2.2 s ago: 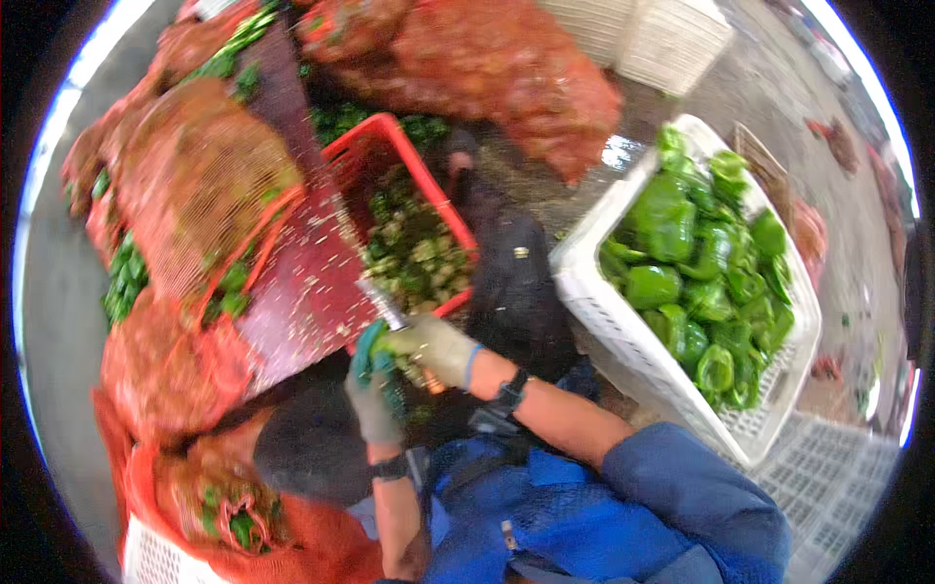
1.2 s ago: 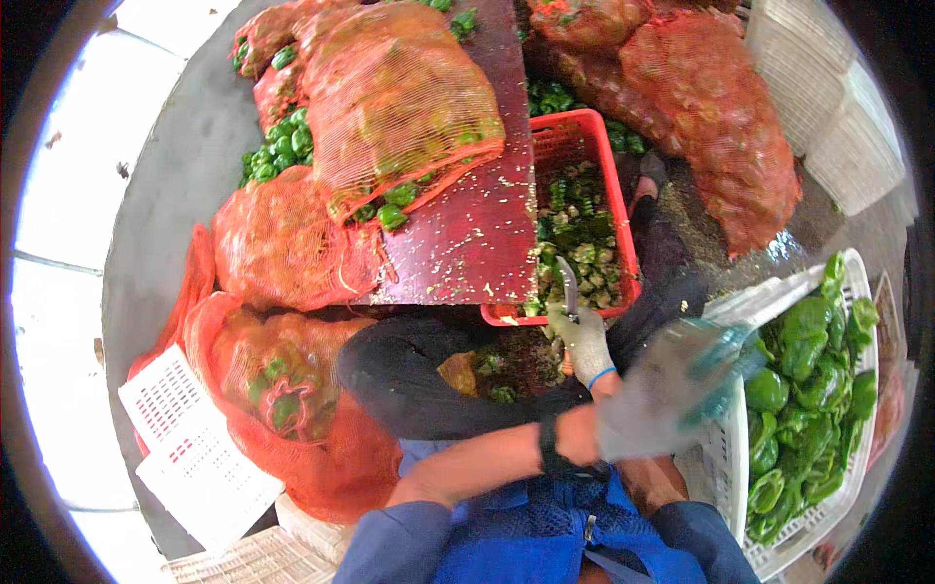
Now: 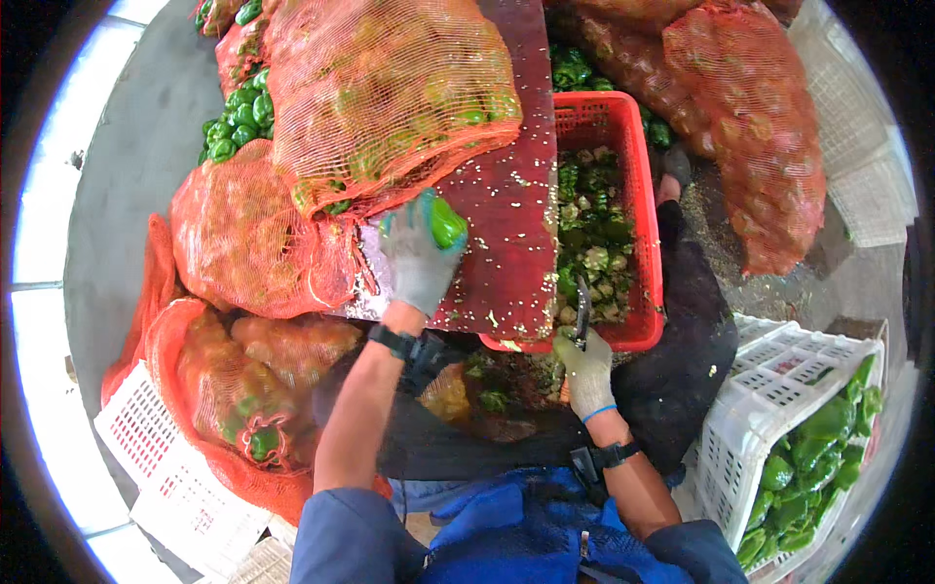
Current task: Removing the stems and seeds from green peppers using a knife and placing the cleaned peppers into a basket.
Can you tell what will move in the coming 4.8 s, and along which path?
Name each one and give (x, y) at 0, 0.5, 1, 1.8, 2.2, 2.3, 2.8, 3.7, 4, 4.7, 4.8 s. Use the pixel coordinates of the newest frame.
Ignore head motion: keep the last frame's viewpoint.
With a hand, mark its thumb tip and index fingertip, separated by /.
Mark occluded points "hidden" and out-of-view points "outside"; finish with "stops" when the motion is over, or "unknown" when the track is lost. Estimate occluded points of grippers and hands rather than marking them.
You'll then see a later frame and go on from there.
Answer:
curved knife: (581, 314) (585, 307) (585, 310) (514, 271) (504, 264) (505, 266) (521, 222) (582, 221) (602, 222) (645, 251) (648, 253)
green bell pepper: (443, 222) (498, 267) (495, 260) (496, 297) (489, 292) (491, 289) (489, 282) (497, 271) (581, 265) (591, 281) (591, 281)
small lumpy green pepper: (389, 225) (405, 245) (405, 245) (405, 245) (405, 245) (405, 245) (405, 245) (405, 245) (405, 245) (480, 242) hidden
left hand: (462, 230)/(427, 188) (500, 296)/(492, 246) (505, 260)/(474, 236) (488, 317)/(484, 283) (492, 310)/(468, 275) (495, 306)/(468, 274) (481, 313)/(467, 275) (496, 313)/(481, 269) (466, 278)/(428, 244) (505, 262)/(486, 226) (441, 239)/(416, 213)
right hand: (560, 336)/(560, 334) (560, 330)/(558, 325) (559, 342)/(561, 333) (501, 308)/(525, 282) (504, 295)/(519, 277) (504, 294)/(518, 274) (514, 256)/(531, 253) (502, 279)/(513, 267) (596, 263)/(606, 248) (616, 266)/(619, 261) (617, 266)/(621, 263)

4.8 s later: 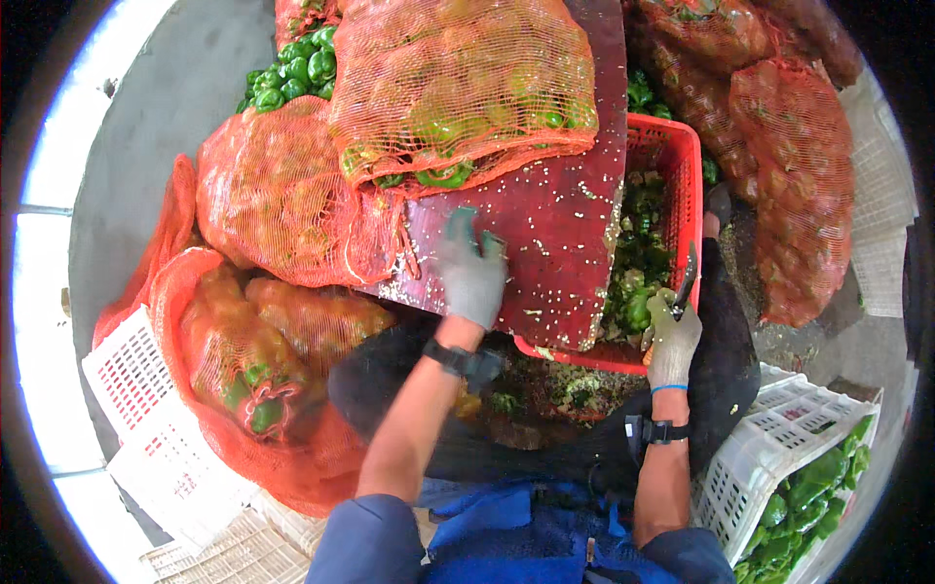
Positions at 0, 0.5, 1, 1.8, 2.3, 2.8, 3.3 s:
curved knife: (685, 285) (667, 277) (663, 277) (656, 275) (648, 270) (644, 273) (651, 269)
open orange mesh sack of peppers: (462, 88) (460, 92) (462, 91) (468, 58) stops
small wrinkled green pepper: hidden (385, 178) (385, 178) (414, 218) (477, 263) (496, 261) (625, 285)
small wrinkled green pepper: hidden hidden (369, 157) (397, 191) (450, 233) (468, 229) (631, 254)
left hand: (490, 235)/(469, 204) (346, 154)/(324, 120) (369, 172)/(349, 148) (407, 197)/(392, 168) (455, 254)/(446, 218) (475, 246)/(443, 214) (618, 281)/(601, 234)
right hand: (655, 292)/(657, 289) (640, 292)/(644, 289) (633, 294)/(635, 287) (627, 293)/(630, 289) (622, 290)/(623, 289) (618, 285)/(616, 301) (626, 282)/(632, 278)

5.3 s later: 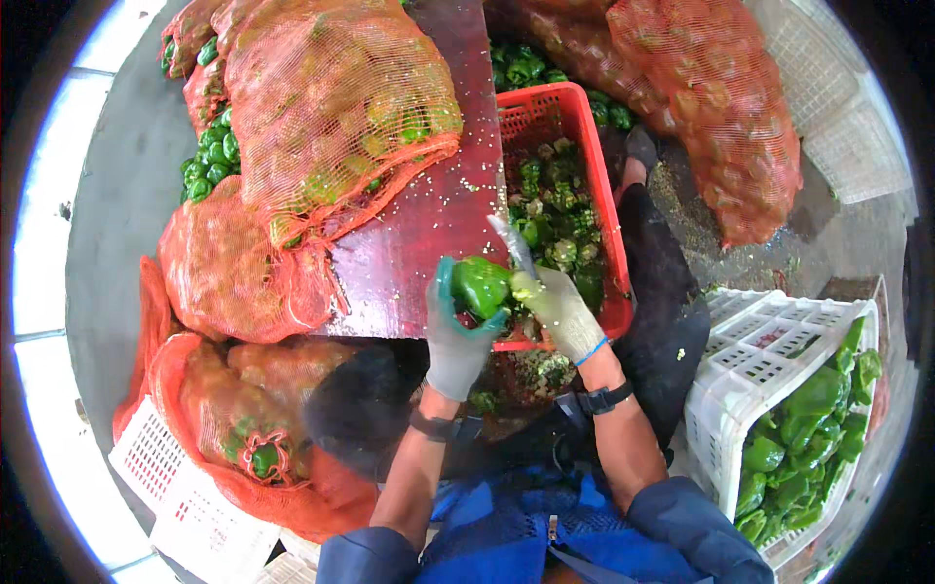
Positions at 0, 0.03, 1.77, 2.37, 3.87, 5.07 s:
curved knife: (517, 251) (514, 254) (476, 267) hidden (430, 244) (460, 231)
large green bell pepper: (481, 286) (485, 288) (431, 279) (432, 292) (405, 304) (395, 313)
left hand: (494, 307)/(452, 257) (500, 312)/(452, 257) (461, 293)/(412, 257) (467, 290)/(425, 259) (430, 309)/(409, 276) (419, 313)/(403, 291)
right hand: (512, 279)/(515, 289) (506, 285)/(512, 295) (491, 295)/(492, 253) (483, 300)/(487, 262) (440, 275)/(458, 258) (468, 272)/(481, 253)

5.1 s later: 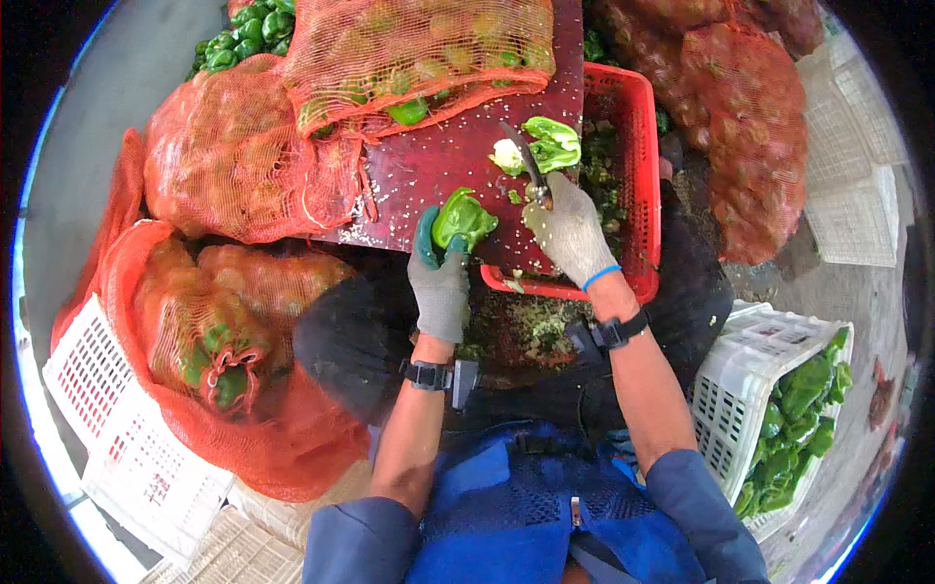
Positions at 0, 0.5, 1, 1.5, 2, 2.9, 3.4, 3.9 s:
curved knife: (529, 164) (526, 219) (523, 271) (514, 219) (518, 252) (593, 242) (542, 246) (546, 290)
large green bell pepper: (462, 220) (469, 221) (452, 223) (487, 258) (487, 289) (498, 288) (501, 287) (488, 285)
left hand: (459, 236)/(442, 211) (460, 235)/(441, 211) (455, 224)/(434, 204) (482, 272)/(474, 239) (494, 299)/(489, 257) (498, 295)/(501, 264) (500, 299)/(497, 269) (474, 283)/(478, 270)
right hand: (527, 204)/(541, 190) (499, 243)/(504, 236) (536, 304)/(548, 293) (513, 257)/(523, 245) (516, 276)/(534, 275) (551, 268)/(554, 270) (531, 288)/(539, 292) (547, 287)/(544, 263)

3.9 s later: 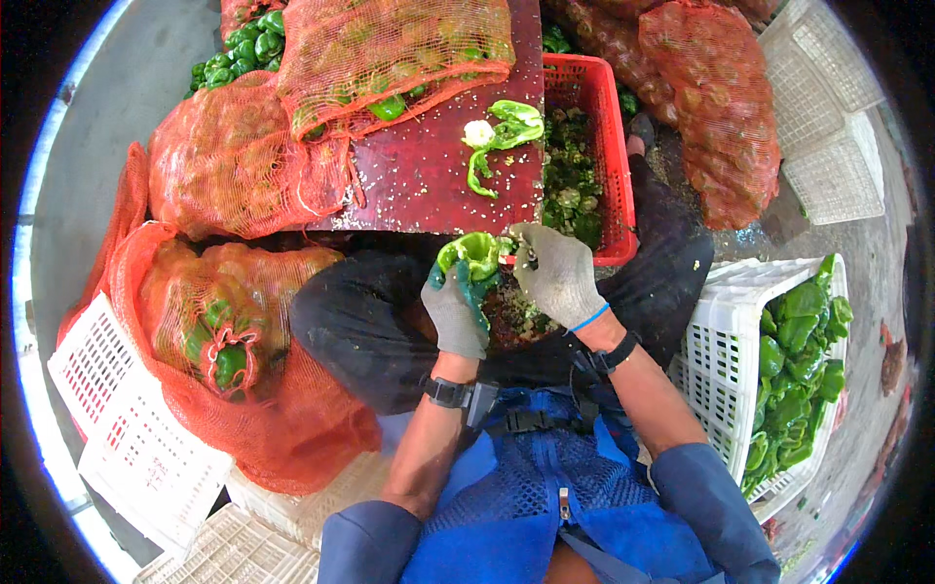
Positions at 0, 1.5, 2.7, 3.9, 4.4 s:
curved knife: (523, 251) hidden hidden (566, 238) (554, 239)
large green bell pepper: (470, 255) (428, 228) (757, 283) hidden hidden
pepper offcut with core: (510, 124) (543, 148) hidden hidden hidden
oblong green bell pepper: (386, 107) (386, 107) hidden (409, 88) (422, 95)
left hand: (456, 253)/(460, 243) (422, 228)/(426, 216) (685, 330)/(708, 283) (409, 88)/(385, 77) (432, 108)/(406, 96)
right hand: (524, 248)/(519, 227) (553, 113)/(561, 107) (515, 258)/(515, 240) (544, 266)/(549, 268) (537, 261)/(543, 268)

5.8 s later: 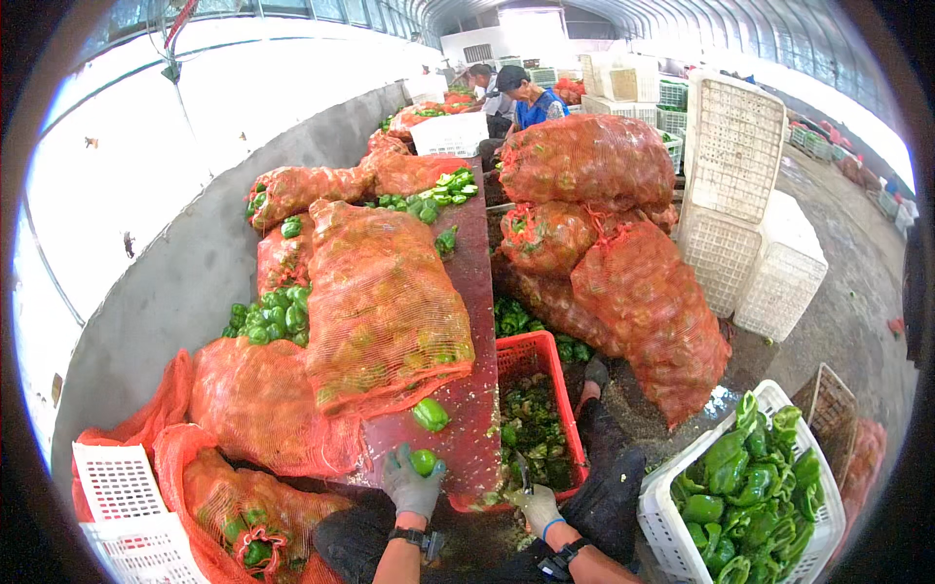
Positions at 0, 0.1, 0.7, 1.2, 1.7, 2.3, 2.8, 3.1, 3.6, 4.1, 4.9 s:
curved knife: (524, 473) (524, 474) (527, 474) (495, 474) (444, 472) hidden hidden hidden (433, 467) (448, 463) (471, 456)
small green bell pepper: (424, 461) (423, 462) (406, 460) (426, 476) (434, 473) (425, 467) (427, 475) (428, 469) (412, 476) (419, 478) (460, 493)
left hand: (441, 463)/(400, 444) (440, 465)/(398, 444) (416, 457)/(392, 444) (436, 486)/(406, 465) (431, 485)/(411, 465) (424, 494)/(405, 473) (433, 481)/(400, 459) (434, 476)/(415, 460) (405, 473)/(401, 465) (410, 479)/(409, 469) (457, 494)/(449, 481)
right hand: (505, 500)/(515, 500) (506, 504)/(511, 499) (508, 504)/(512, 497) (490, 498)/(495, 493) (450, 490)/(463, 485) (436, 487)/(443, 482) (446, 497)/(449, 492) (448, 498)/(450, 492) (442, 491)/(447, 496) (423, 474)/(438, 465) (466, 486)/(470, 482)

